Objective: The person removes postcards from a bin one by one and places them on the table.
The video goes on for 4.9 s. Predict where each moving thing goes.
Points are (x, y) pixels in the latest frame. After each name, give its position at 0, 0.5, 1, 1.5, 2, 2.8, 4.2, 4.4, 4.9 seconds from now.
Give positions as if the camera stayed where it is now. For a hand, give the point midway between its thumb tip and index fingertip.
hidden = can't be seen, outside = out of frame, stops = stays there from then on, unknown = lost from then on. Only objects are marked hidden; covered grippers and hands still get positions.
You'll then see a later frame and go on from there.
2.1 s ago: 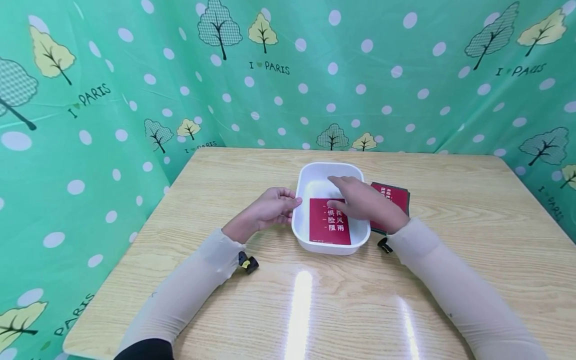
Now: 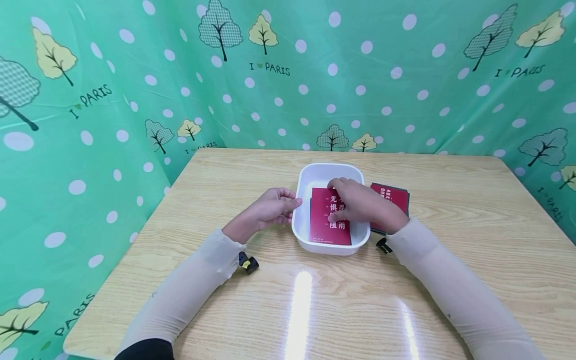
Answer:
red postcard with white characters: (330, 216) (331, 212) (333, 199) (343, 174) (367, 159) (398, 171) (387, 208) stops
right hand: (326, 204) (329, 192) (335, 180) (351, 157) (380, 137) (412, 143) (386, 192) stops

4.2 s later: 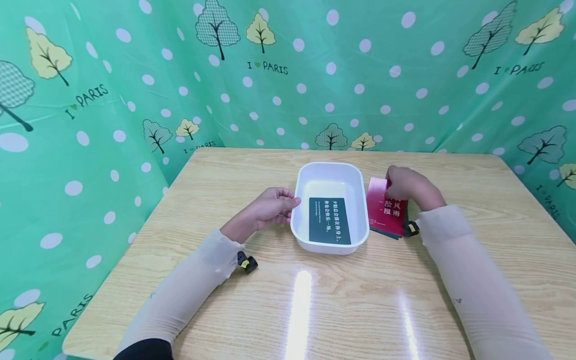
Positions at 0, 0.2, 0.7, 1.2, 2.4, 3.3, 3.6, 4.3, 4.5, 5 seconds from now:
right hand: (385, 191) (385, 193) (384, 195) (384, 195) (367, 169) (326, 190) (324, 200) (323, 213) stops

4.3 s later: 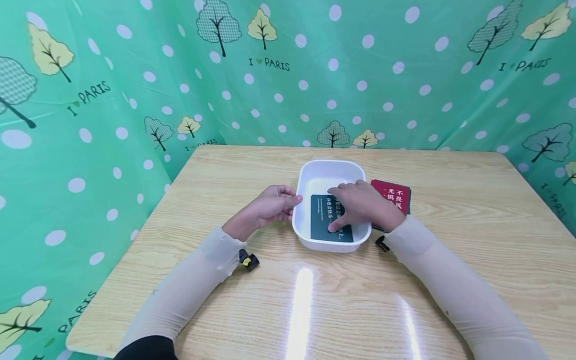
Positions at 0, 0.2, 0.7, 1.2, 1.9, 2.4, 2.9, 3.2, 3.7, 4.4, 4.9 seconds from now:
dark green postcard with lines of small text: (330, 218) (331, 218) (331, 215) (331, 210) (330, 202) (333, 191) (344, 179) (358, 168) (383, 154) (413, 161) (405, 178)
right hand: (326, 212) (327, 212) (326, 207) (325, 198) (329, 181) (334, 172) (351, 158) (368, 146) (400, 128) (424, 129) (410, 151)

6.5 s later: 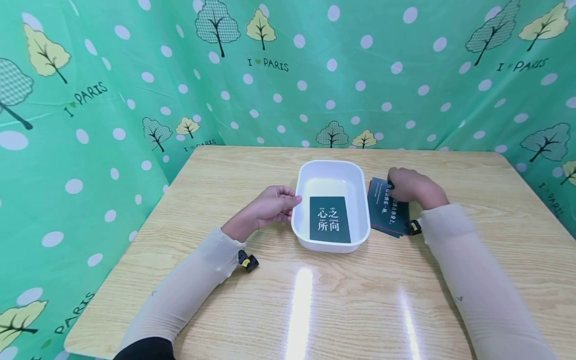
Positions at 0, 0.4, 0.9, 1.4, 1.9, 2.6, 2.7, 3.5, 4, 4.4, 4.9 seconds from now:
right hand: (387, 188) (390, 189) (388, 189) (384, 178) (359, 167) (331, 186) (330, 188) (325, 211) stops

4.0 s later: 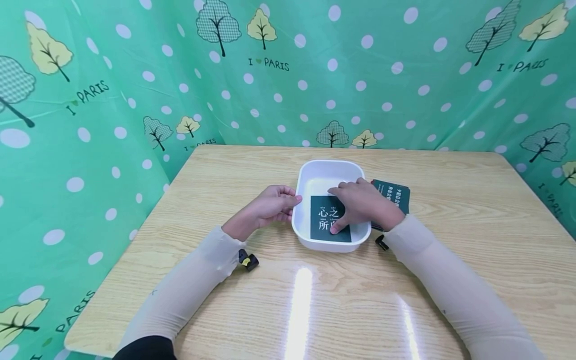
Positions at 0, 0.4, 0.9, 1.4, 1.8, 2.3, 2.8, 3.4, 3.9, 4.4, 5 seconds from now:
dark green postcard with four large characters: (330, 219) (331, 218) (330, 215) (332, 211) (333, 207) (337, 198) (343, 175) (377, 141) (408, 135) (415, 169) (393, 196)
right hand: (326, 212) (326, 212) (327, 208) (329, 196) (330, 184) (335, 174) (351, 154) (398, 122) (435, 114) (431, 141) (396, 172)

